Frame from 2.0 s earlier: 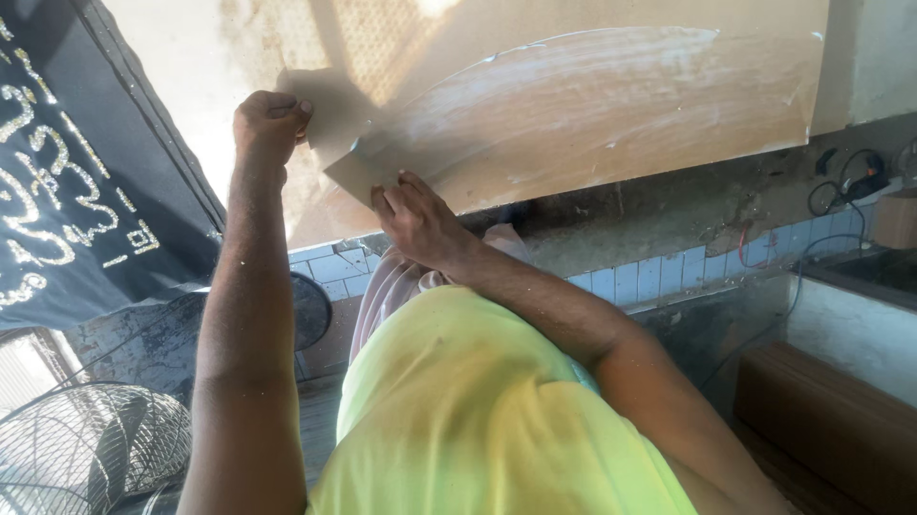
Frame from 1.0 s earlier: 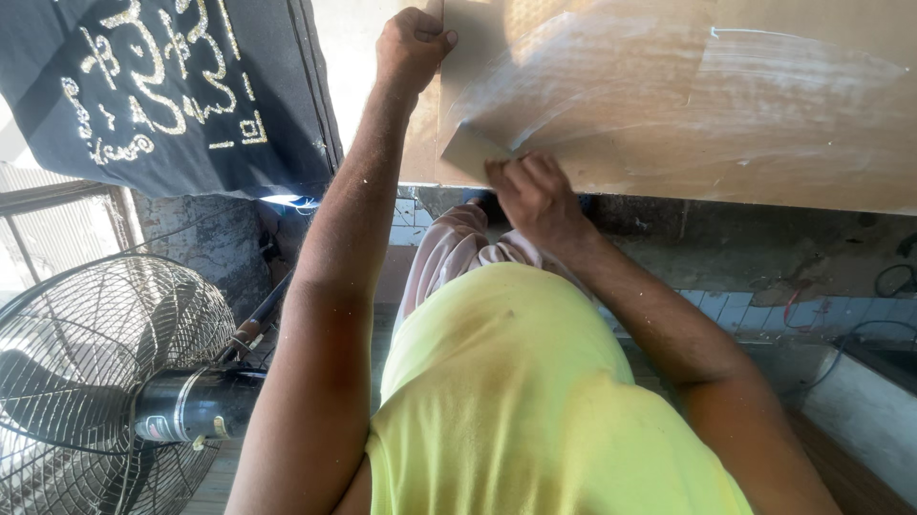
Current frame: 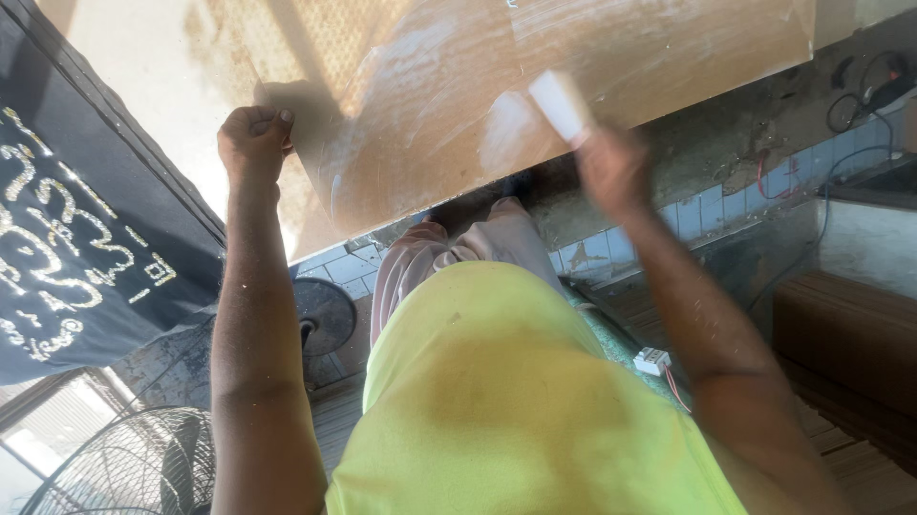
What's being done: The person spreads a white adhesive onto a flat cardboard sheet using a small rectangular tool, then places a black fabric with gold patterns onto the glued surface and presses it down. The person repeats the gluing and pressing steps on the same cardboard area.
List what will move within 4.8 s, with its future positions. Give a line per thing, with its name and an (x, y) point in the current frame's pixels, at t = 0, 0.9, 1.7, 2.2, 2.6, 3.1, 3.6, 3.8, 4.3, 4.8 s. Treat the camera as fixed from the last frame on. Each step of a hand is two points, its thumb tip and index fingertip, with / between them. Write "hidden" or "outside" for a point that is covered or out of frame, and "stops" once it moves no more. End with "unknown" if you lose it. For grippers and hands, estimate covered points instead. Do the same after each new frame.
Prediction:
large brown cardboard sheet: (537, 72) (535, 24) (531, 36) (318, 91) outside outside outside outside (417, 20) (456, 58)
small rectangular glue spreader: (563, 107) (574, 67) (753, 53) outside outside outside outside outside outside (618, 41)
left hand: (286, 113)/(280, 115) (296, 93)/(291, 111) (277, 107)/(287, 123) (149, 301)/(121, 307) (489, 164)/(479, 162) (528, 169)/(530, 170) (516, 196)/(512, 204) (520, 212)/(518, 221) (462, 168)/(470, 182) (409, 133)/(375, 87)
right hand: (586, 144)/(591, 137) (579, 96)/(581, 91) (753, 74)/(739, 85) outside outside outside outside outside outside (633, 67)/(626, 57)

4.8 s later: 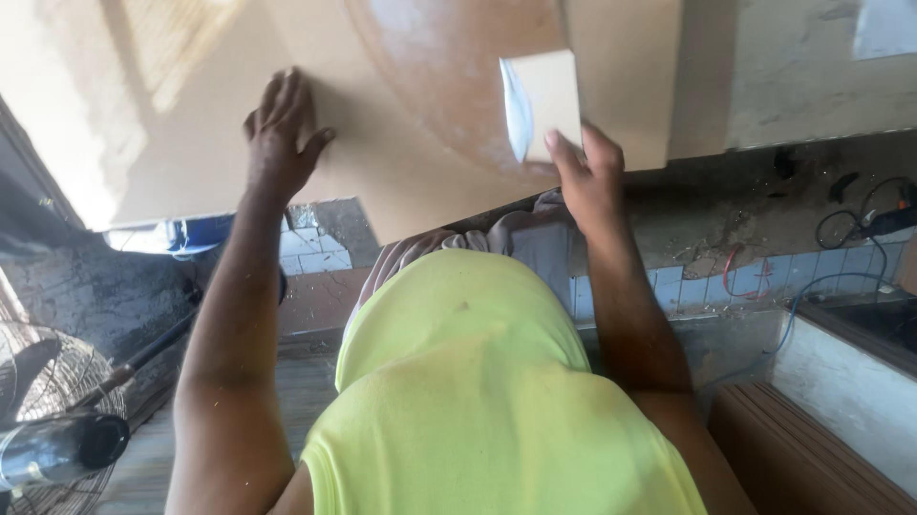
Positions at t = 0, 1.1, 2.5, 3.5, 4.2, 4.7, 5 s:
large brown cardboard sheet: (423, 79) (483, 100) (493, 119) (520, 101) (429, 71) stops
small rectangular glue spreader: (542, 106) (519, 144) (421, 217) (725, 271) (693, 123) (708, 122) (562, 198)
left hand: (333, 140)/(303, 84) (361, 118)/(339, 63) (351, 116)/(336, 74) (305, 150)/(229, 76) (234, 216)/(197, 198) stops
right hand: (552, 136)/(549, 124) (525, 184)/(528, 175) (441, 240)/(439, 229) (724, 293)/(728, 273) (700, 145)/(700, 132) (697, 154)/(701, 141) (581, 213)/(575, 195)

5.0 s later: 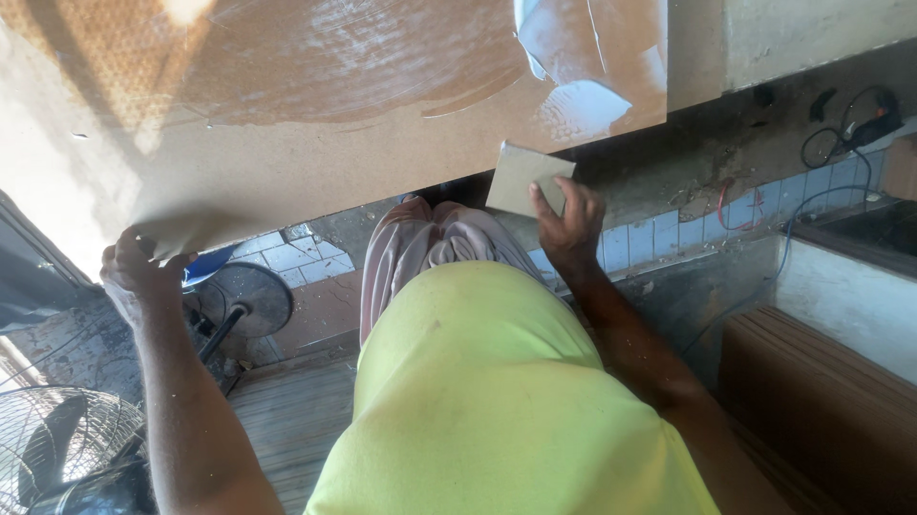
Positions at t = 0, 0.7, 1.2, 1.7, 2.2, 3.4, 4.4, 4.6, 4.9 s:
large brown cardboard sheet: (372, 72) (368, 77) (373, 95) (355, 101) (339, 115) (309, 126) (356, 84) (366, 78) (367, 78)
small rectangular glue spreader: (530, 180) (384, 168) (281, 185) (513, 46) (305, 97) (129, 215) (581, 22) (309, 110) (281, 121)
left hand: (194, 252)/(151, 237) (192, 240)/(154, 232) (186, 239)/(133, 224) (180, 248)/(122, 223) (184, 258)/(121, 233) (90, 185)/(91, 185) (96, 179)/(102, 169) (97, 180)/(104, 171) (91, 179)/(97, 168)
right hand: (552, 192)/(542, 175) (426, 193)/(426, 187) (328, 198)/(319, 186) (502, 46)/(504, 34) (318, 139)/(314, 127) (177, 249)/(158, 240) (557, 62)/(560, 51) (346, 145)/(341, 143) (323, 151)/(317, 145)

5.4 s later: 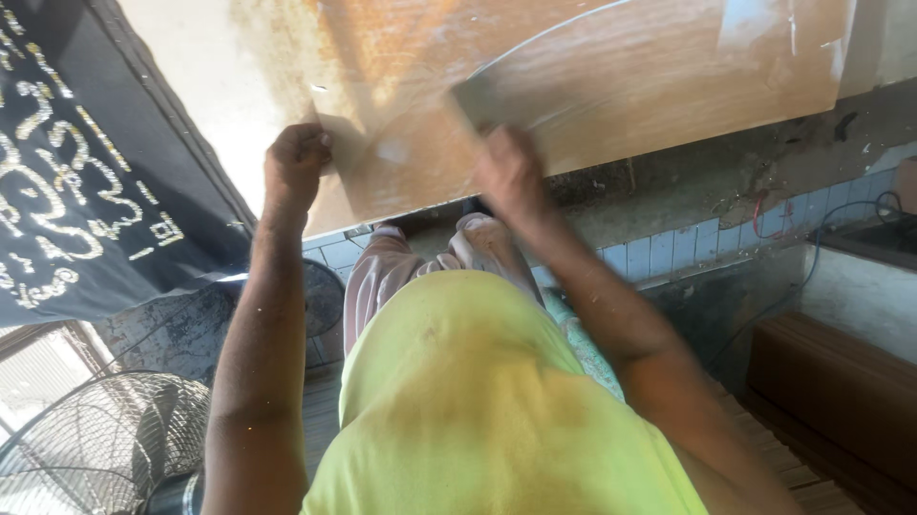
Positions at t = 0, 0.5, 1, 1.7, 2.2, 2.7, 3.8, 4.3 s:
large brown cardboard sheet: (573, 72) (546, 62) (516, 61) (490, 59) (480, 46) (484, 34) (501, 81) (508, 84)
small rectangular glue spreader: (466, 112) (411, 124) (372, 139) (368, 40) (311, 8) outside (361, 218) (364, 207)
left hand: (326, 139)/(326, 131) (367, 203)/(331, 139) (369, 212)/(300, 126) (354, 210)/(295, 128) (355, 206)/(294, 127) (355, 208)/(295, 128) (335, 220)/(302, 131) (328, 188)/(300, 133)
right hand: (498, 150)/(498, 153) (434, 168)/(423, 142) (387, 179)/(384, 168) (366, 82)/(366, 77) (320, 37)/(316, 42) outside (392, 211)/(389, 205) (394, 211)/(376, 194)

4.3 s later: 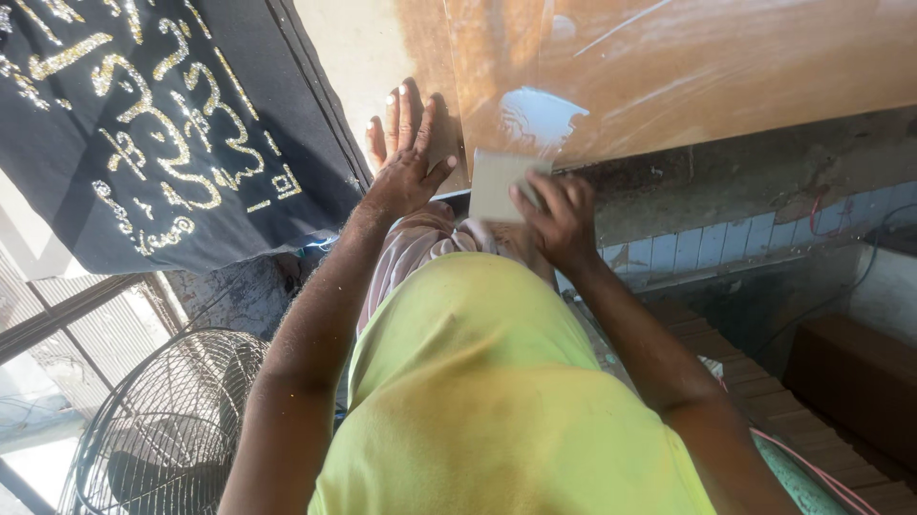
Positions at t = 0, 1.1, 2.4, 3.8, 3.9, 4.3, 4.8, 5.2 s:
large brown cardboard sheet: (681, 64) (666, 38) (695, 35) (670, 56) (648, 60) (596, 68) (548, 63) (600, 49)
small rectangular glue spreader: (509, 186) (621, 11) outside (772, 65) (862, 52) outside outside (838, 124)
left hand: (456, 161)/(434, 101) (473, 176)/(419, 93) (482, 174)/(434, 85) (439, 204)/(417, 172) (428, 208)/(414, 186) (423, 202)/(414, 190) (395, 206)/(388, 198) (426, 196)/(413, 180)
right hand: (540, 192)/(525, 173) (586, 60)/(586, 51) outside (793, 87)/(775, 85) (877, 78)/(862, 68) outside outside (843, 162)/(849, 137)

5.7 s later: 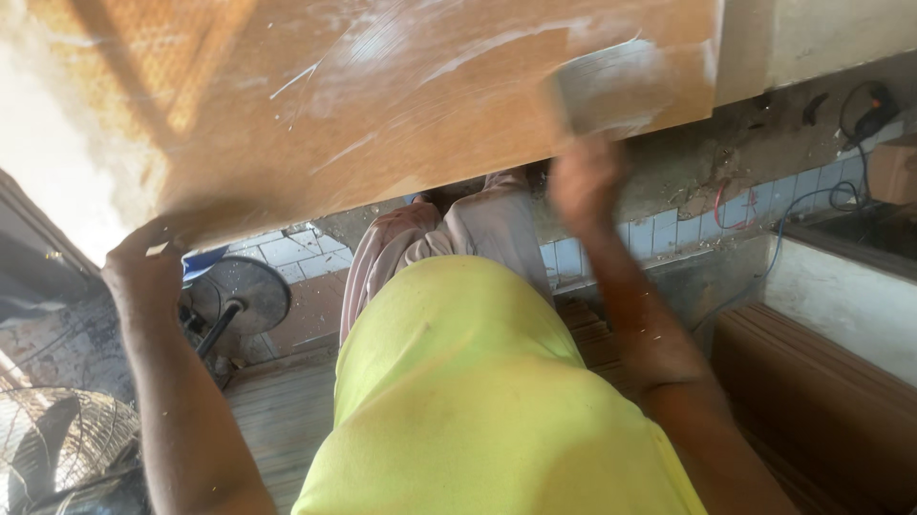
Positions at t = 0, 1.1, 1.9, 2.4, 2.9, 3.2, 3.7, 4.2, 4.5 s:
large brown cardboard sheet: (408, 79) (418, 82) (398, 38) (404, 53) (422, 47) (417, 41) (403, 48) (400, 41) (385, 43)
small rectangular glue spreader: (562, 106) (404, 159) (410, 127) outside outside outside (491, 1) (473, 146) (720, 24)
left hand: (179, 241)/(166, 217) (175, 248)/(162, 221) (183, 229)/(173, 203) (181, 241)/(181, 216) (185, 231)/(174, 210) (190, 231)/(183, 209) (193, 225)/(182, 204) (197, 218)/(187, 196) (204, 221)/(193, 199)
right hand: (568, 156)/(568, 150) (437, 194)/(432, 192) (459, 145)/(459, 134) outside outside outside (526, 70)/(524, 50) (519, 158)/(517, 148) (692, 68)/(695, 63)

